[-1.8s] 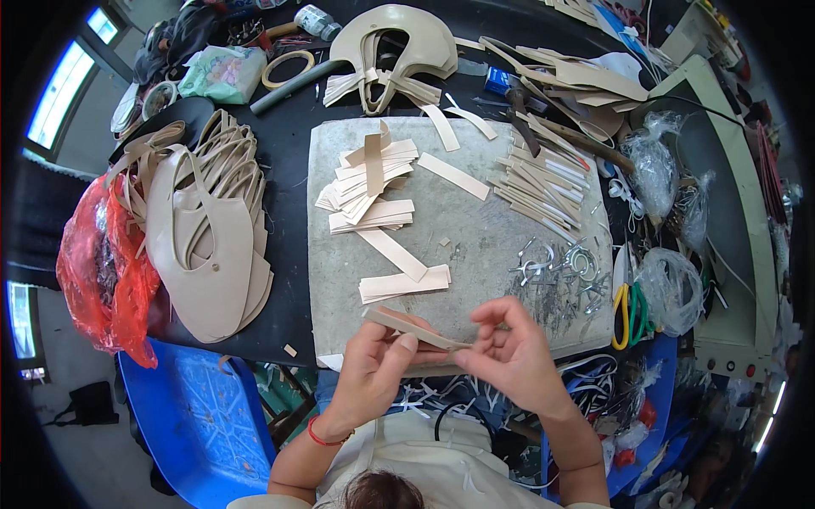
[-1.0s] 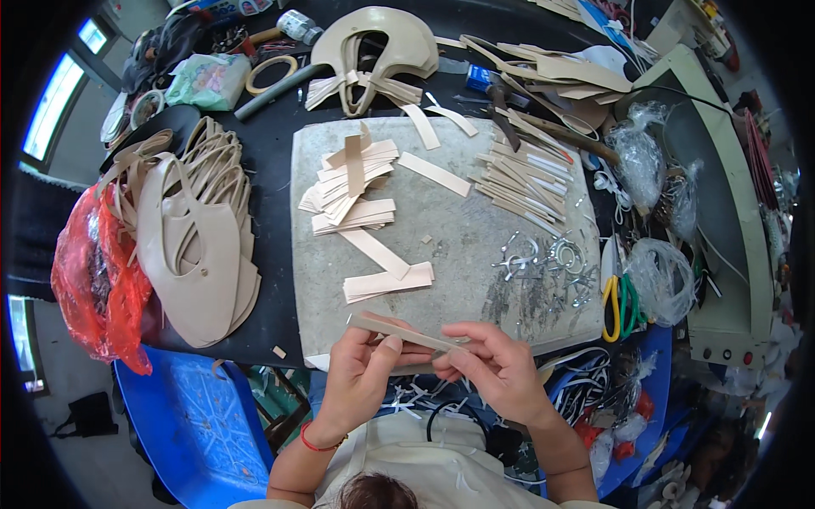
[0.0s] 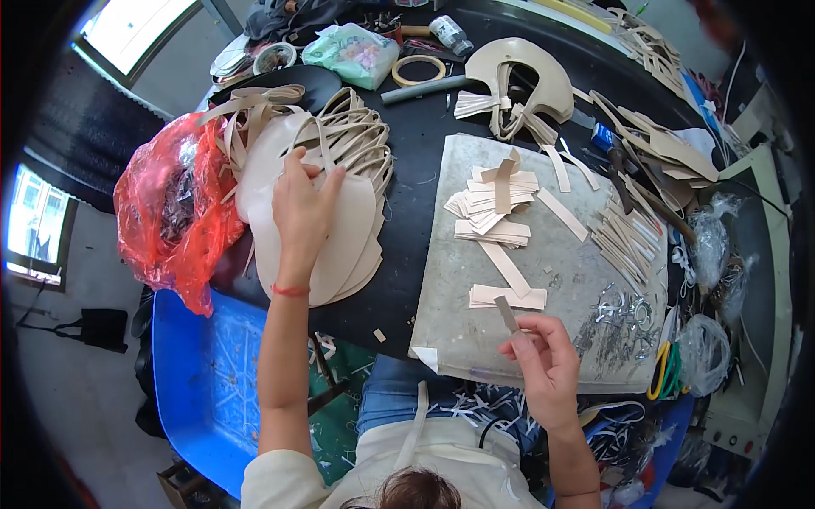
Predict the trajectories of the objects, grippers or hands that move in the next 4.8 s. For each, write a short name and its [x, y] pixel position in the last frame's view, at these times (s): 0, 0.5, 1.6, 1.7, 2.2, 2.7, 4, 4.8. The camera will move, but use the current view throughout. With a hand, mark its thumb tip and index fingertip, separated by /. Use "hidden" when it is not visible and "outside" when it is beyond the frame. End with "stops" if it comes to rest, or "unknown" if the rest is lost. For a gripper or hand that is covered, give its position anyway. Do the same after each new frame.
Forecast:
narrow beige leather strap: [509, 318] [506, 328] [465, 370] [458, 365] [491, 375] [491, 368] [496, 383] [476, 330]
beige leather shoe upper: [312, 223] [341, 325] [459, 365] [458, 344] [456, 354] [446, 351] [465, 373] [435, 329]
left hand: [332, 169]/[306, 159] [339, 328]/[339, 292] [433, 361]/[436, 346] [424, 362]/[431, 350] [459, 380]/[462, 363] [456, 371]/[458, 364] [468, 384]/[471, 378] [455, 342]/[455, 334]
right hand: [515, 338]/[511, 324] [518, 340]/[512, 325] [473, 374]/[476, 366] [468, 374]/[474, 366] [494, 382]/[509, 367] [486, 374]/[501, 363] [520, 382]/[522, 364] [524, 296]/[531, 271]

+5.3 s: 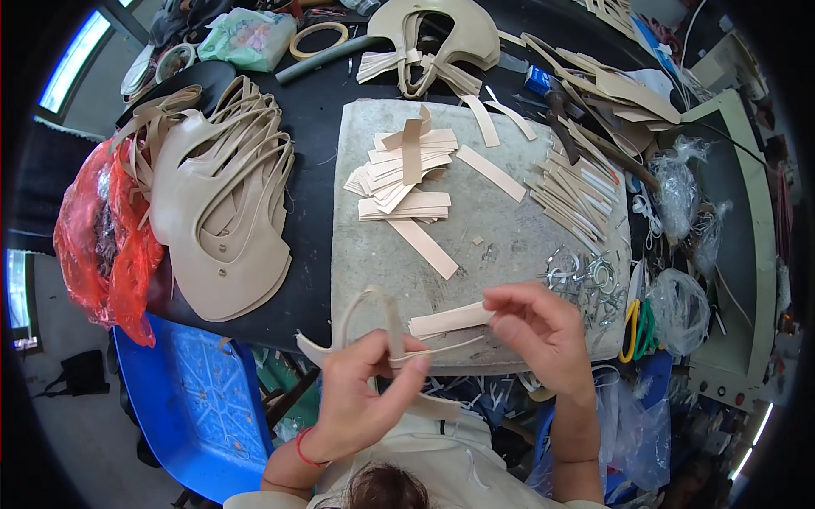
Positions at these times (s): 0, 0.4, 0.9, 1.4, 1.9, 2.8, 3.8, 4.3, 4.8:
narrow beige leather strap: [439, 349] [458, 319] [459, 320] [445, 349] [330, 356] [286, 262] stops
beige leather shoe upper: [376, 350] [374, 349] [373, 350] [378, 353] [296, 372] [206, 234] stops
pale wide strip: hidden [457, 314] [461, 316] [448, 349] [331, 350] [282, 258] stops
narrow beige leather strap: hidden hidden hidden hidden hidden hidden [451, 369] [353, 301] [440, 339]
left hand: [417, 357]/[414, 348] [446, 331]/[440, 315] [440, 339]/[437, 319] [421, 369]/[422, 338] [267, 374]/[265, 338] [313, 318]/[316, 292] [458, 369]/[462, 363] [337, 308]/[348, 295] [434, 341]/[445, 327]
right hand: [491, 321]/[494, 290] [492, 313]/[497, 294] [526, 309]/[540, 283] [460, 348]/[457, 322] [503, 302]/[507, 289] [589, 237]/[589, 227] [479, 366]/[482, 354] [546, 387]/[544, 364] [590, 334]/[596, 311]

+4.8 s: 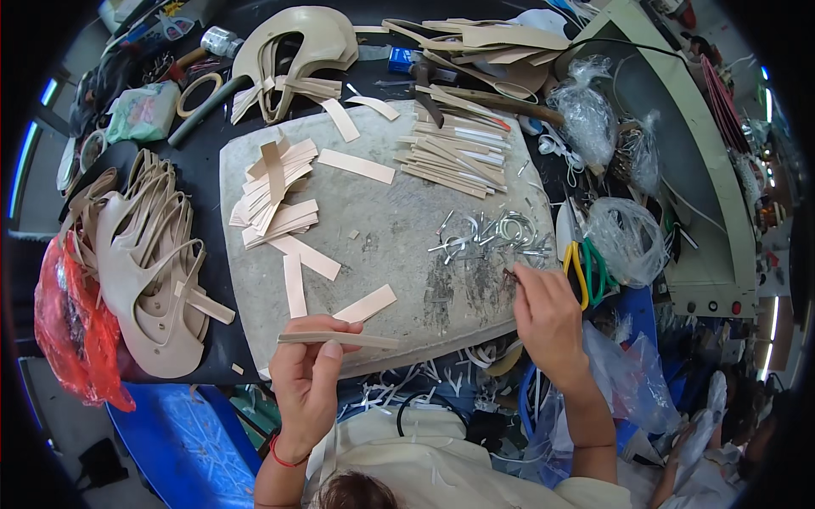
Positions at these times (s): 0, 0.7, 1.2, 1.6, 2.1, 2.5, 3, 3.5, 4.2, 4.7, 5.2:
narrow beige leather strap: [205, 303] [205, 303] [205, 303] [205, 303] [151, 330] [105, 356] [202, 372] [215, 371] [215, 372] [224, 372] [224, 373]
beige leather shoe upper: [146, 293] [146, 293] [146, 293] [146, 293] [146, 293] [112, 347] [166, 285] stops
pale wide strip: [205, 303] [205, 303] [205, 303] [205, 303] [205, 303] [110, 355] [207, 369] [221, 367] [221, 370] [229, 371] [230, 371]
narrow beige leather strap: [337, 338] [356, 348] [360, 334] [361, 337] [356, 297] [351, 286] [296, 321] [248, 361] [248, 370] [270, 365] [268, 368]
left hand: [330, 341]/[340, 326] [345, 355]/[356, 341] [347, 339]/[361, 325] [348, 344]/[362, 330] [216, 301]/[211, 285] [92, 351]/[78, 313] [223, 372]/[215, 349] [231, 383]/[222, 353] [226, 378]/[231, 363] [235, 383]/[247, 366] [234, 388]/[246, 376]
right hand: [522, 292]/[520, 266] [522, 285]/[514, 269] [416, 354]/[409, 334] [397, 357]/[400, 332] [380, 322]/[361, 304] [367, 302]/[354, 289] [302, 333]/[293, 322] [240, 367]/[237, 359] [238, 377]/[235, 369] [255, 376]/[253, 355] [270, 357]/[259, 325]

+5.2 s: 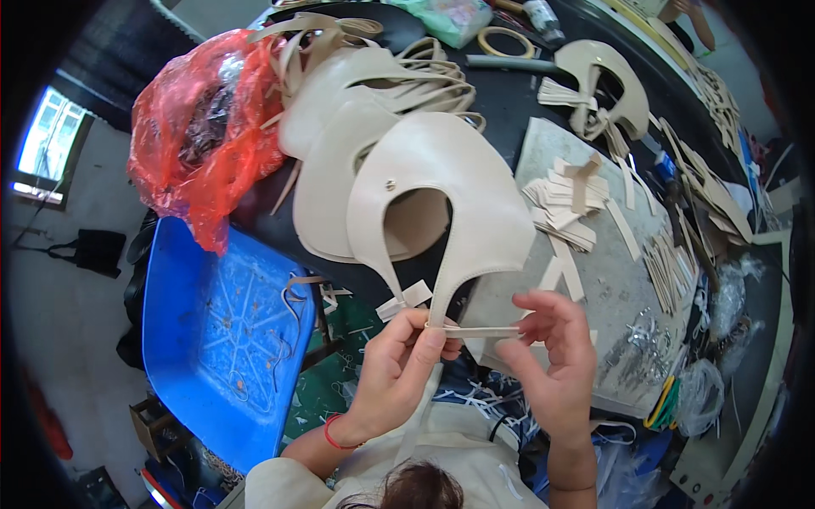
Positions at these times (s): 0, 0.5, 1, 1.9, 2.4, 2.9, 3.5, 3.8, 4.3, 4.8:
narrow beige leather strap: [404, 302] [445, 335] [477, 360] hidden hidden hidden hidden hidden hidden hidden
beige leather shoe upper: [437, 185] [531, 230] [521, 226] [602, 36] [596, 74] stops
small stack of pale wide strips: [562, 333] [562, 333] [562, 333] [562, 333] [557, 328] [547, 316] stops
pale wide strip: [404, 302] [456, 351] [452, 356] [541, 83] hidden hidden hidden hidden hidden hidden
narrow beige leather strap: [478, 332] [565, 341] [557, 333] [615, 131] [605, 127] stops
pale wide strip: hidden [576, 332] [565, 333] [618, 134] [605, 128] stops
narrow beige leather strap: hidden hidden hidden hidden hidden hidden [648, 280] [683, 262] [733, 312] [592, 334]
narrow beige strap with white tape: hidden hidden hidden hidden hidden hidden [596, 351] [608, 329] [625, 293] [638, 257]
left hand: [441, 333]/[451, 327] [560, 347]/[551, 330] [553, 330]/[543, 313] [617, 111]/[607, 93] [532, 349]/[573, 331] [530, 348]/[561, 339] [602, 361]/[613, 331] [633, 355]/[640, 336] [678, 305]/[702, 299] [592, 347]/[593, 340]
right hand: [510, 330]/[527, 298] [601, 337]/[607, 327] [595, 330]/[608, 319] [637, 354]/[639, 341] [661, 279]/[663, 274] [676, 276]/[677, 270] [650, 303]/[656, 291] [682, 291]/[682, 278] [723, 326]/[727, 315] [605, 356]/[616, 347]

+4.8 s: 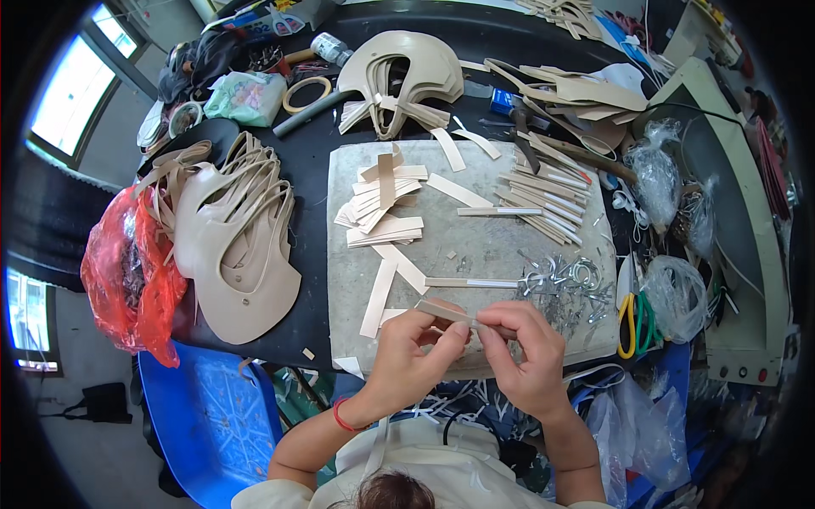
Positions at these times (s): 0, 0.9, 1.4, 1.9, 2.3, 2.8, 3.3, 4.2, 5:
narrow beige leather strap: [456, 316] [374, 311] [404, 340] [416, 330] [423, 335] [398, 320] [421, 313] [359, 347] [404, 364]
beige leather shoe upper: [233, 258] [233, 258] [233, 258] [233, 258] [233, 258] [233, 258] [220, 276] [277, 356] [323, 339]
left hand: [464, 328]/[469, 319] [374, 313]/[379, 307] [407, 344]/[410, 335] [411, 333]/[422, 320] [418, 341]/[427, 328] [392, 322]/[404, 312] [286, 254]/[274, 238] [356, 366]/[353, 331] [376, 371]/[380, 354]
right hand: [485, 330]/[488, 317] [491, 415]/[478, 402] [554, 327]/[552, 301] [523, 335]/[521, 322] [463, 354]/[463, 340] [475, 349]/[491, 317] [445, 326]/[440, 310] [369, 352]/[365, 340] [399, 368]/[410, 350]

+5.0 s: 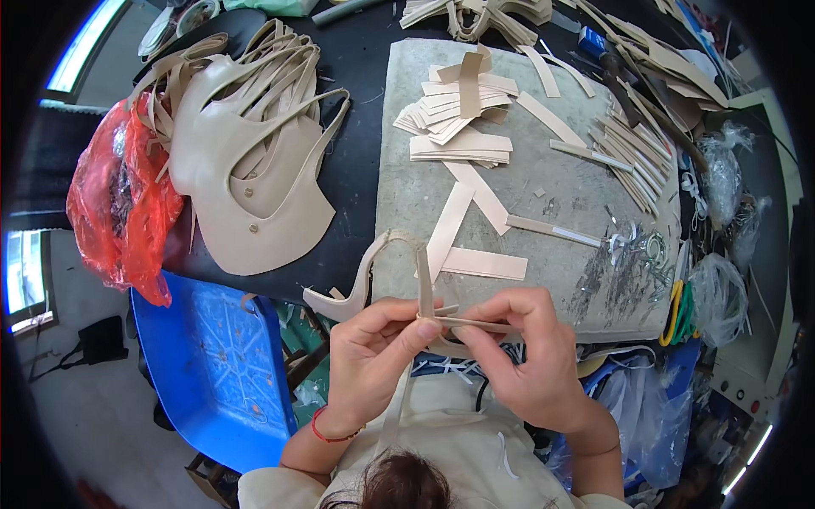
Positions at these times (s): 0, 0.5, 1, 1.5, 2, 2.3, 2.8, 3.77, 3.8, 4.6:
small stack of pale wide strips: [484, 265] [484, 265] [487, 264] [503, 296] [513, 295] stops
narrow beige leather strap: [469, 323] [473, 315] [431, 308] [466, 309] [512, 300] [514, 298] [495, 335] [307, 194] stops
narrow beige strap with white tape: [555, 232] [555, 232] [555, 232] [555, 232] [555, 232] [555, 232] [555, 232] [471, 284] [472, 285] [497, 347]
beige leather shoe upper: [382, 293] [387, 296] [354, 288] [378, 295] [425, 309] [423, 306] [416, 324] [231, 179] stops
pale wide strip: hidden hidden hidden [502, 295] [513, 294] [514, 296] [495, 336] [307, 194] stops
left hand: [432, 330]/[436, 306] [441, 322]/[444, 302] [387, 315]/[391, 298] [434, 316]/[434, 298] [490, 306]/[480, 286] [495, 296]/[486, 280] [462, 361]/[451, 334] [481, 306]/[487, 289] [480, 305]/[486, 289] [462, 309]/[458, 291]
right hand: [465, 330]/[484, 309] [473, 322]/[487, 297] [510, 281]/[513, 255] [543, 301]/[549, 275] [544, 292]/[552, 273] [542, 291]/[552, 272] [490, 359]/[488, 343] [513, 306]/[515, 288] [515, 306]/[518, 289] [539, 261]/[549, 228]

